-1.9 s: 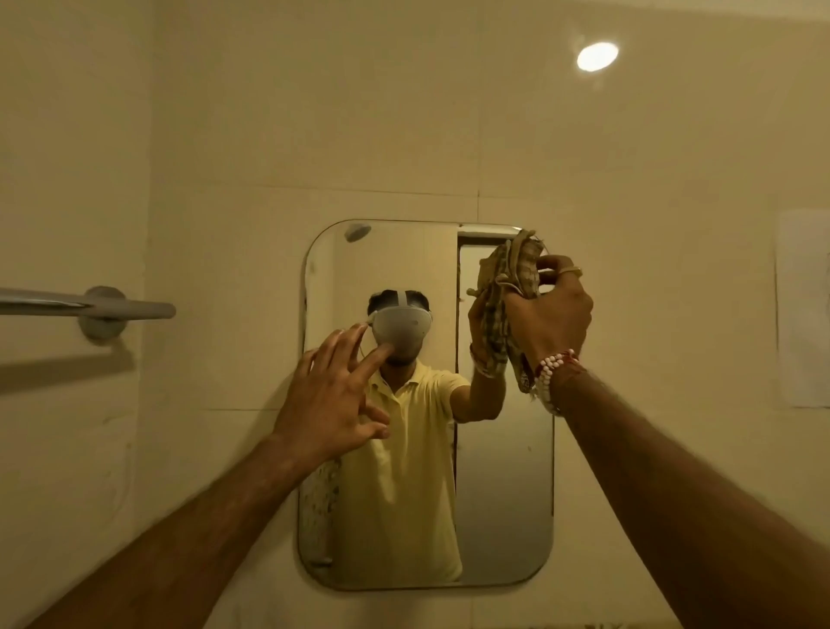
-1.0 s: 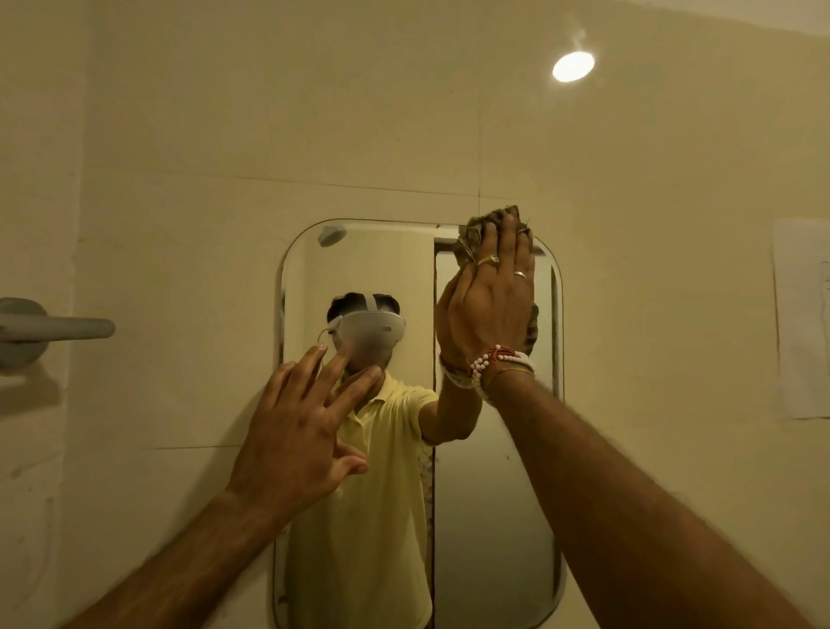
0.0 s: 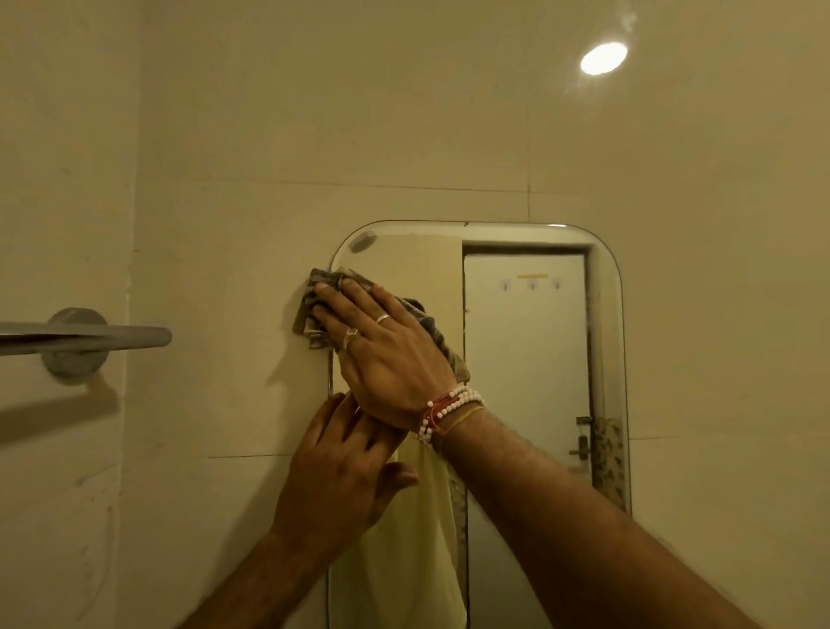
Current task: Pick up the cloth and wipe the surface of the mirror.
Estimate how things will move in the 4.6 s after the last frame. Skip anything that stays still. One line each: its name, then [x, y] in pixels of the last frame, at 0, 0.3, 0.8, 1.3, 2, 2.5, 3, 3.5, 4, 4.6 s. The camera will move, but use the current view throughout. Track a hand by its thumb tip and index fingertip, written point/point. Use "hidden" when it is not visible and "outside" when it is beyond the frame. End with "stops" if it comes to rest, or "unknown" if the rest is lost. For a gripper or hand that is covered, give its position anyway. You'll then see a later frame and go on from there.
checkered cloth: [357, 309] [383, 295] [577, 258] [456, 275] [455, 301] [576, 306] [484, 301] [361, 403] [369, 410] [431, 432]
left hand: [420, 469]/[400, 408] [412, 472]/[397, 412] [412, 474]/[398, 410] [407, 472]/[395, 410] [404, 467]/[399, 406] [383, 385]/[398, 347] [368, 296]/[385, 231] [380, 294]/[381, 236] [397, 312]/[380, 244] [406, 370]/[385, 282]
right hand: [342, 346]/[320, 301] [386, 332]/[361, 278] [562, 284]/[575, 237] [430, 317]/[435, 262] [453, 357]/[447, 295] [565, 336]/[577, 286] [463, 345]/[467, 288] [349, 449]/[321, 400] [349, 460]/[324, 411] [423, 465]/[411, 410]

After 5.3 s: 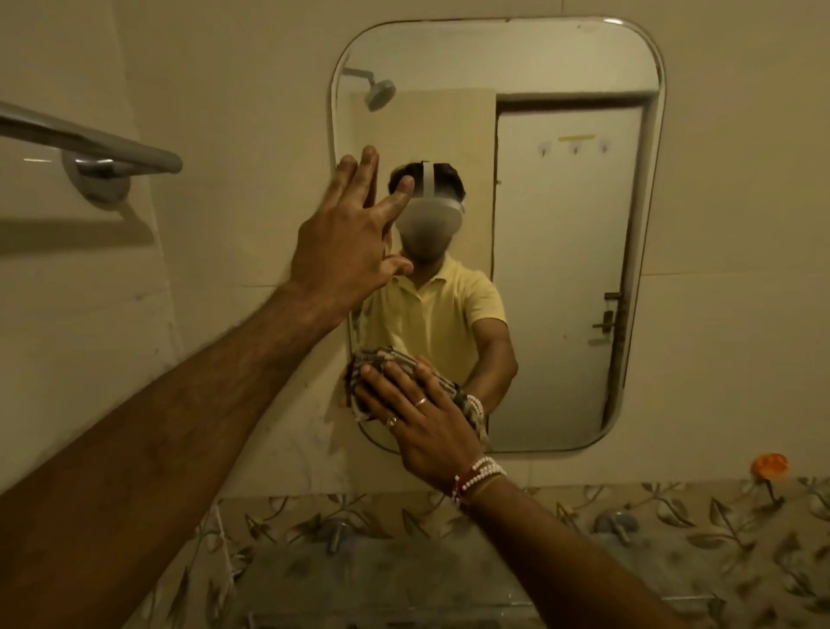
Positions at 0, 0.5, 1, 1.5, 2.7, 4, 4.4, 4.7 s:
checkered cloth: [396, 381] [387, 381] [414, 413] [573, 403] [592, 58] [397, 281] [495, 118] [468, 182]
left hand: [414, 262]/[407, 168] [414, 261]/[404, 171] [425, 288]/[404, 177] [426, 290]/[405, 178] [431, 286]/[405, 170] [391, 297]/[352, 227] [388, 305]/[353, 235] [393, 301]/[360, 231]
right hand: [397, 416]/[366, 372] [383, 419]/[354, 373] [418, 457]/[401, 403] [546, 426]/[576, 390] [560, 86]/[600, 24] [395, 329]/[353, 290] [502, 166]/[494, 104] [455, 238]/[444, 179]

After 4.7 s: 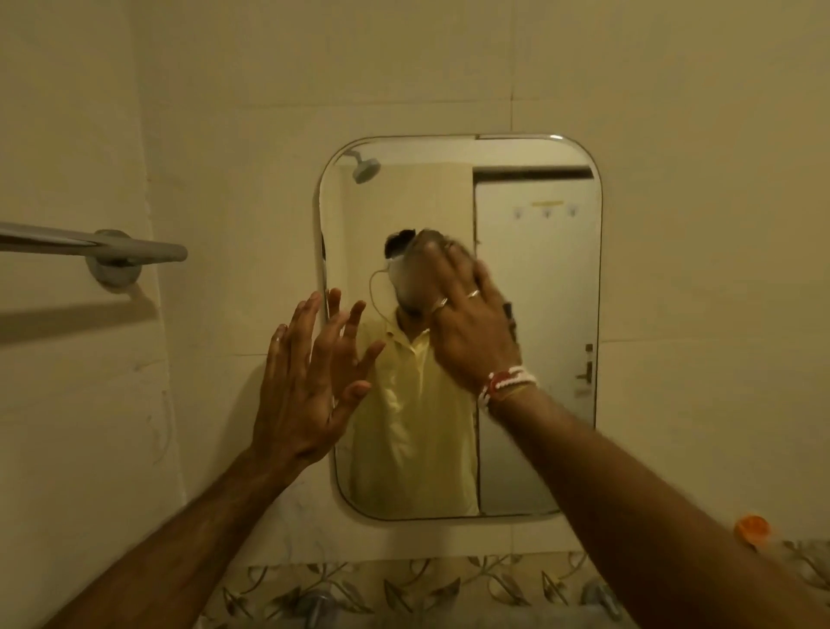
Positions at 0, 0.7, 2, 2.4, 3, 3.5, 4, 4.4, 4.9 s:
checkered cloth: [437, 263] [507, 310] [539, 436] [563, 444] [588, 436] [679, 479] outside outside outside
left hand: [367, 372]/[340, 308] [397, 390]/[367, 323] [416, 422]/[395, 361] [418, 430]/[401, 368] [468, 449]/[444, 385] [585, 482]/[563, 410] outside/[805, 544] outside outside
right hand: [428, 311]/[417, 261] [509, 348]/[502, 300] [522, 480]/[535, 428] [551, 470]/[559, 435] [585, 470]/[597, 424] [691, 521]/[689, 467] outside outside outside

